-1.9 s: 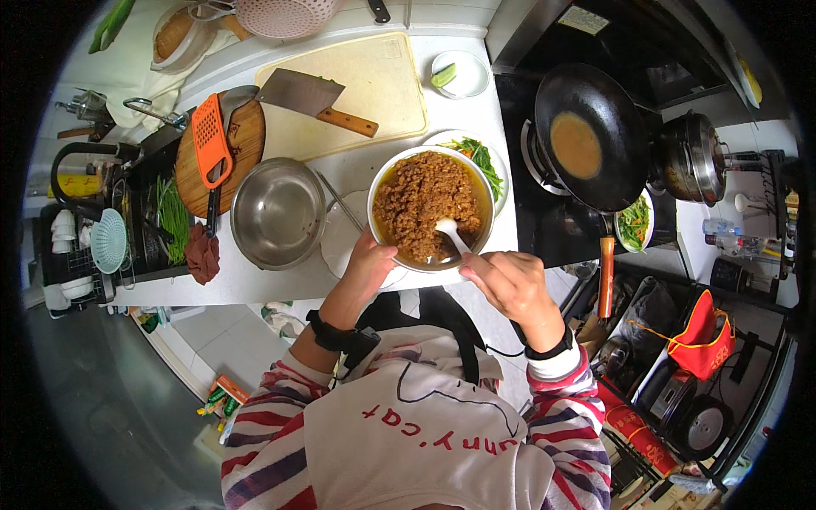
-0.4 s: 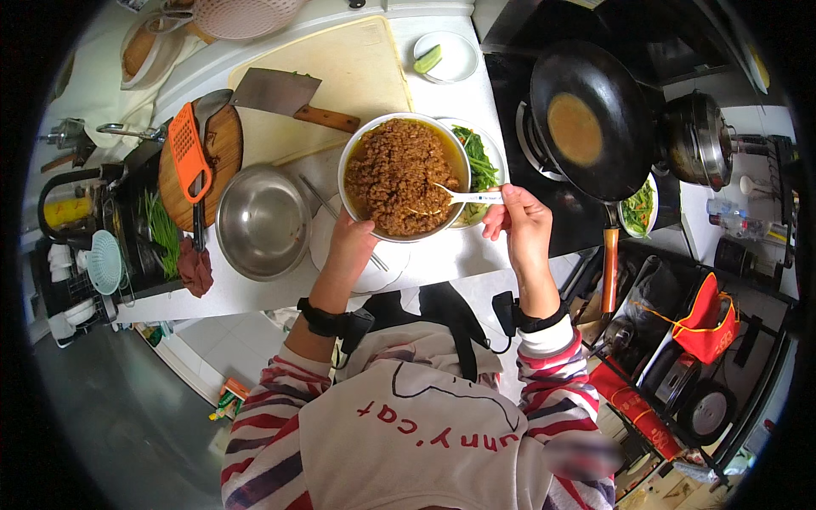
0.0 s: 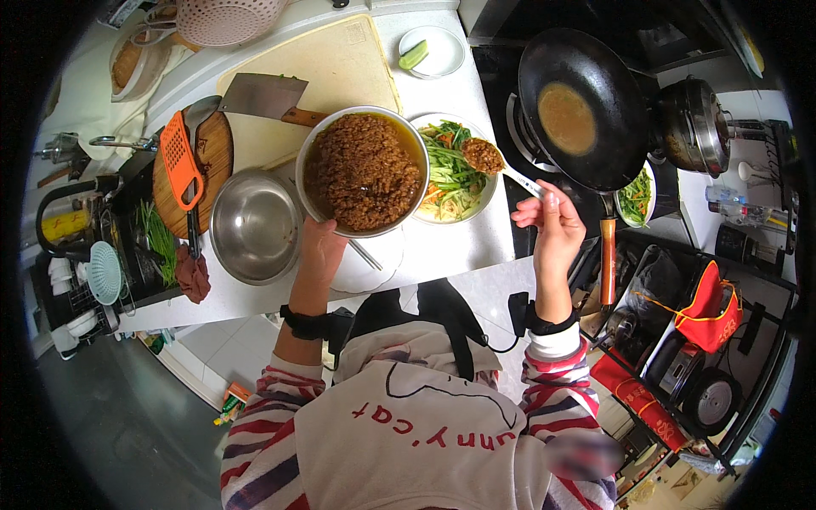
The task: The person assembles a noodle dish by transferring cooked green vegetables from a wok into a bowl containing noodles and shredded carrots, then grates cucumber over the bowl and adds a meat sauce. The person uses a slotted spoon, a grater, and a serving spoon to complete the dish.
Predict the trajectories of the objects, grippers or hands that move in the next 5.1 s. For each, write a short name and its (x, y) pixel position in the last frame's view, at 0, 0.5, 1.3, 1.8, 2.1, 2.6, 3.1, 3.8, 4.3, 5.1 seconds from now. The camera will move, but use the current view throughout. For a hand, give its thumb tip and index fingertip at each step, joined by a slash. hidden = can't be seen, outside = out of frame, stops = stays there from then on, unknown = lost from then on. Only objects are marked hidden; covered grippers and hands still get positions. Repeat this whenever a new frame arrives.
white bowl of meat sauce: (363, 172) (360, 180) (388, 181) (407, 177) (408, 177) (400, 170) (363, 167) (366, 175) (397, 176) (416, 180)
white serving spoon: (504, 170) (475, 160) (465, 202) (448, 206) (453, 200) (459, 196) (486, 161) (467, 163) (452, 214) (454, 215)
left hand: (332, 222)/(332, 184) (330, 231)/(326, 192) (357, 230)/(357, 190) (381, 222)/(371, 183) (382, 223)/(375, 184) (375, 214)/(375, 178) (338, 219)/(337, 179) (340, 227)/(336, 188) (365, 223)/(366, 184) (385, 223)/(376, 179)
right hand: (547, 194)/(533, 182) (488, 198)/(489, 182) (504, 249)/(505, 234) (477, 217)/(474, 212) (490, 187)/(475, 196) (501, 186)/(485, 193) (520, 178)/(511, 169) (491, 196)/(491, 182) (489, 263)/(487, 245) (490, 198)/(476, 209)

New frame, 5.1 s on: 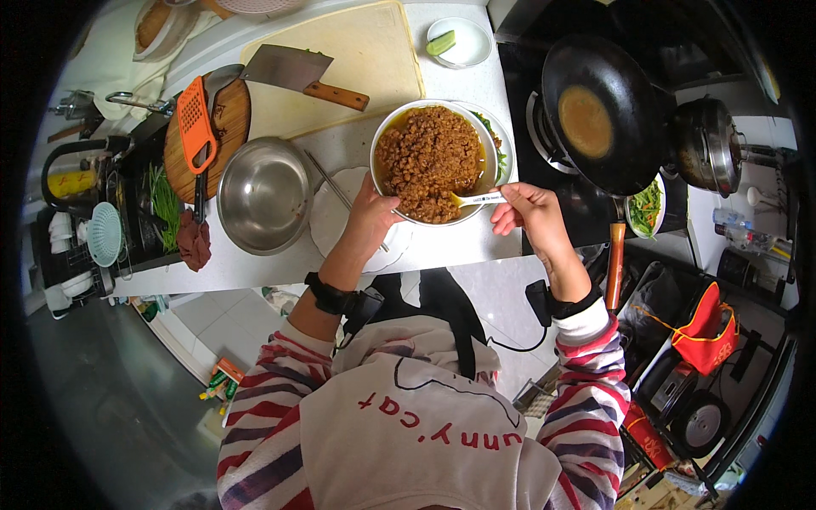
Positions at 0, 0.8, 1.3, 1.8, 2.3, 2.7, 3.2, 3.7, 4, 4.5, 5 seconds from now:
white bowl of meat sauce: (433, 162) (423, 150) (379, 142) (379, 150) (399, 152) (414, 158) (420, 161) (413, 148) (382, 139) (366, 147) (372, 147)
white serving spoon: (469, 200) (480, 178) (499, 149) (491, 155) (493, 168) (455, 187) (465, 189) (474, 181) (511, 151) (496, 148) (485, 155)
left hand: (399, 200)/(393, 158) (385, 188)/(392, 155) (343, 186)/(347, 153) (343, 194)/(346, 160) (361, 194)/(366, 157) (376, 198)/(373, 156) (383, 197)/(383, 160) (375, 185)/(379, 151) (346, 183)/(352, 150) (331, 190)/(335, 158) (336, 191)/(339, 160)
right hand: (506, 187)/(491, 196) (531, 168)/(511, 176) (530, 169)/(522, 159) (495, 203)/(497, 185) (527, 219)/(530, 204) (483, 206)/(479, 195) (502, 177)/(484, 185) (522, 172)/(501, 177) (558, 164)/(539, 158) (512, 193)/(513, 176) (498, 194)/(501, 177)

